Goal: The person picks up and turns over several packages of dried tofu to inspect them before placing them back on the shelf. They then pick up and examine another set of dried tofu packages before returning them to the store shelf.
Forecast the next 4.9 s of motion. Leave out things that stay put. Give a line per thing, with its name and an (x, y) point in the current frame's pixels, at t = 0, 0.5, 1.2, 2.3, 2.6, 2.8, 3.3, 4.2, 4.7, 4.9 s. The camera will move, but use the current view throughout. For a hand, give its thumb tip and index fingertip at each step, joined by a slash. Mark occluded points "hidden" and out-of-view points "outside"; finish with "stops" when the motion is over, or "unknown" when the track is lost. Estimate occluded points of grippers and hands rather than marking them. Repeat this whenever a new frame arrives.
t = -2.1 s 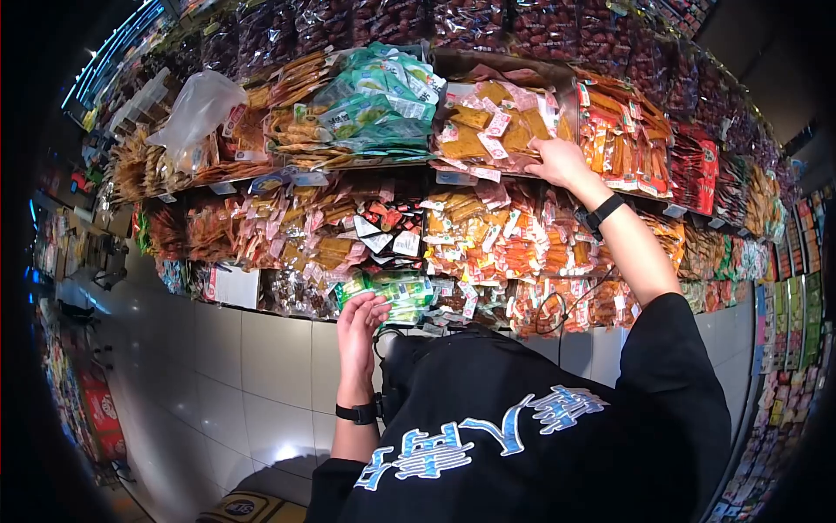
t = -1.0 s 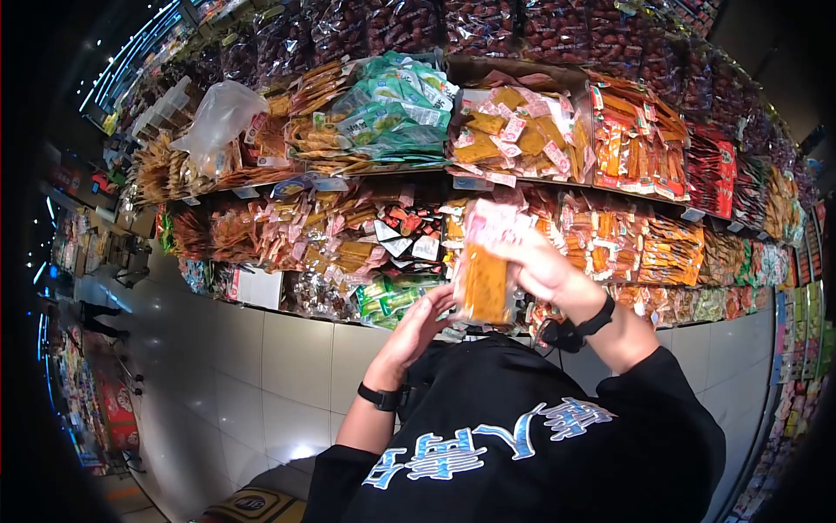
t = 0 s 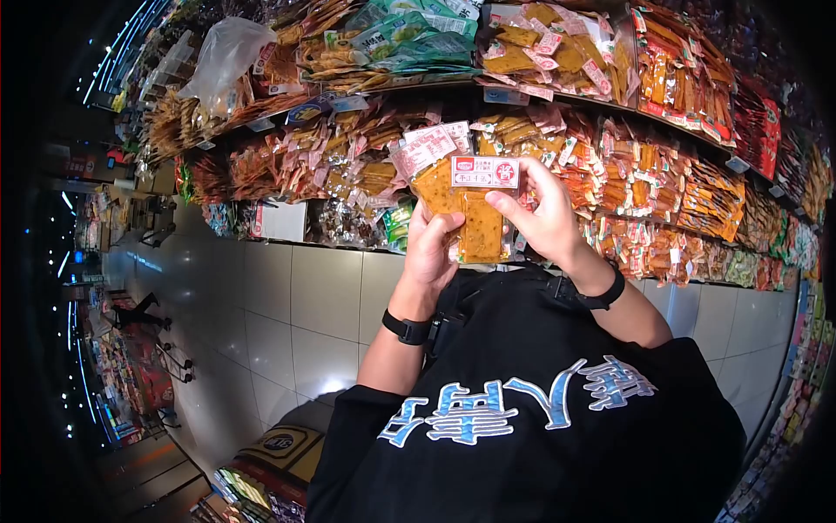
dried tofu packet with pink label: (483, 213) (475, 195) (458, 195) (471, 201) (474, 204) (473, 206) (471, 217) (471, 250) (409, 355) (384, 408)
dried tofu packet with pink label: (440, 183) (466, 188) (435, 183) (440, 204) (445, 206) (443, 208) (430, 217) (429, 248) (368, 362) (349, 411)
dried tofu packet with pink label: (451, 174) (468, 181) (440, 173) (455, 188) (463, 190) (461, 192) (450, 199) (445, 232) (377, 348) (356, 404)
left hand: (462, 216)/(464, 176) (486, 209)/(472, 179) (459, 201)/(452, 176) (433, 189)/(459, 171) (437, 191)/(467, 172) (432, 192)/(462, 174) (436, 212)/(453, 186) (421, 235)/(449, 213) (339, 355)/(374, 322) (328, 404)/(351, 384)
right hand: (490, 199)/(500, 158) (501, 197)/(513, 189) (495, 222)/(488, 198) (503, 259)/(487, 241) (502, 265)/(485, 248) (502, 267)/(484, 245) (499, 278)/(481, 254) (505, 310)/(502, 293) (447, 395)/(436, 371) (422, 438)/(413, 420)

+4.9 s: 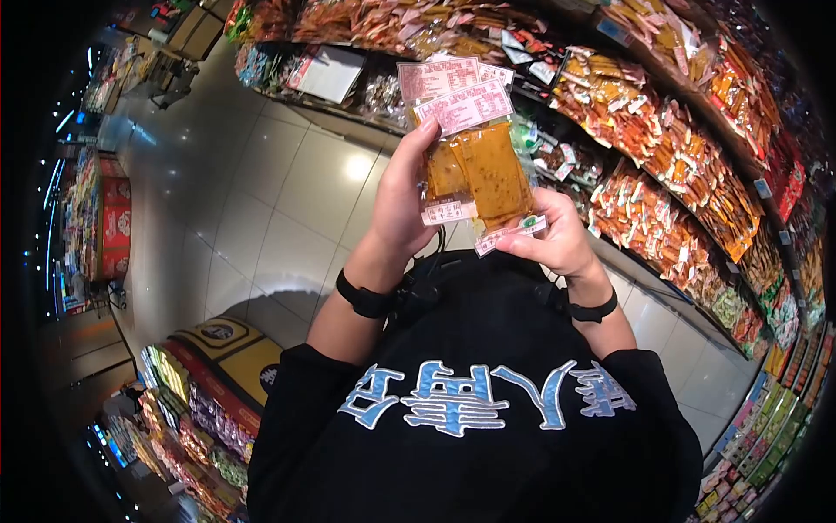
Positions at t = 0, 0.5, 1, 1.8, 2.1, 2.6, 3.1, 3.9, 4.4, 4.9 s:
dried tofu packet with pink label: (489, 166) (470, 292) (638, 365) (720, 410) (727, 404) (727, 311) (715, 162) (715, 106) (717, 107) (719, 114)
dried tofu packet with pink label: (441, 150) (417, 251) (610, 308) (730, 362) (739, 364) (721, 269) (690, 112) (653, 55) (655, 58) (658, 67)
dried tofu packet with pink label: (462, 137) (435, 251) (623, 308) (735, 364) (745, 366) (729, 269) (693, 107) (662, 55) (665, 59) (669, 69)
left hand: (427, 120)/(470, 110) (418, 248)/(446, 233) (619, 327)/(623, 297) (729, 377)/(733, 360) (737, 379)/(742, 365) (728, 285)/(729, 268) (698, 112)/(697, 112) (659, 51)/(663, 60) (654, 43)/(668, 67) (662, 59)/(670, 74)
right hand: (501, 245)/(496, 218) (478, 364)/(481, 346) (631, 412)/(629, 405) (703, 442)/(703, 437) (704, 433)/(710, 427) (707, 350)/(743, 326) (713, 185)/(713, 165) (732, 119)/(712, 97) (731, 117)/(716, 96) (721, 118)/(714, 102)

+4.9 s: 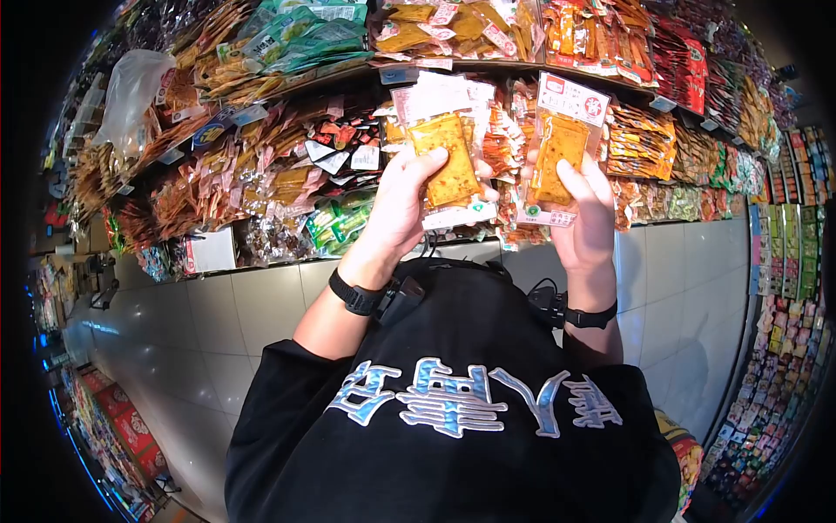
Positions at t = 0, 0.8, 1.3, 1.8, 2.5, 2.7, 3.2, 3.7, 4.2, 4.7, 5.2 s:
dried tofu packet with pink label: (559, 153) (530, 154) (525, 159) (579, 161) (558, 181) (540, 194) (565, 167) (544, 184) (546, 173) (484, 185) (565, 195)
dried tofu packet with pink label: (444, 157) (463, 175) (464, 164) (479, 173) (477, 183) (466, 193) (493, 138) (438, 130) (425, 154) (436, 195) (541, 191)
dried tofu packet with pink label: (460, 146) (455, 164) (447, 142) (456, 140) (429, 121) (430, 120) (416, 109) (374, 98) (370, 107) (397, 134) (449, 202)
left hand: (441, 148)/(468, 143) (460, 172)/(484, 157) (440, 162)/(464, 143) (460, 165)/(478, 148) (454, 157)/(451, 133) (435, 131)/(446, 121) (432, 136)/(431, 116) (415, 120)/(399, 98) (404, 137)/(390, 112) (418, 173)/(411, 135) (432, 220)/(444, 201)
right hand: (563, 164)/(548, 134) (530, 168)/(525, 143) (517, 168)/(524, 135) (587, 165)/(573, 136) (556, 183)/(547, 157) (537, 200)/(527, 170) (564, 166)/(557, 141) (549, 187)/(532, 160) (562, 179)/(539, 157) (483, 187)/(475, 156) (575, 199)/(567, 159)

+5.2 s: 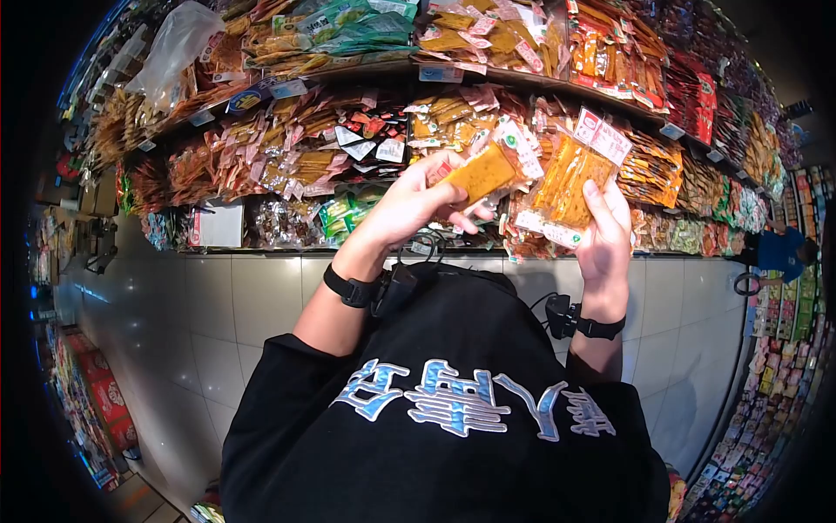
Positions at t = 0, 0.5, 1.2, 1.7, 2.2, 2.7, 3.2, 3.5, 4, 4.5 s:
dried tofu packet with pink label: (583, 182) (607, 277) (514, 458) (511, 413) (359, 329) (348, 302) (382, 253) (433, 210) (470, 184) (389, 217)
dried tofu packet with pink label: (562, 177) (589, 267) (508, 456) (491, 405) (345, 324) (338, 296) (370, 250) (419, 209) (452, 186) (377, 224)
dried tofu packet with pink label: (479, 177) (540, 270) (506, 419) (377, 412) (250, 340) (214, 317) (202, 323) (232, 301) (313, 273) (362, 230)
left hand: (462, 190)/(475, 176) (523, 260)/(520, 259) (495, 390)/(503, 384) (341, 382)/(344, 375) (221, 311)/(224, 298) (191, 268)/(194, 287) (166, 261)/(176, 293) (185, 245)/(200, 274) (248, 214)/(273, 246) (306, 172)/(342, 178)
right hand: (592, 183)/(586, 152) (612, 281)/(616, 241) (518, 453)/(527, 454) (510, 423)/(518, 381) (355, 330)/(360, 288) (346, 304)/(358, 268) (383, 252)/(387, 218) (441, 200)/(434, 178) (481, 169)/(454, 153) (385, 208)/(368, 194)

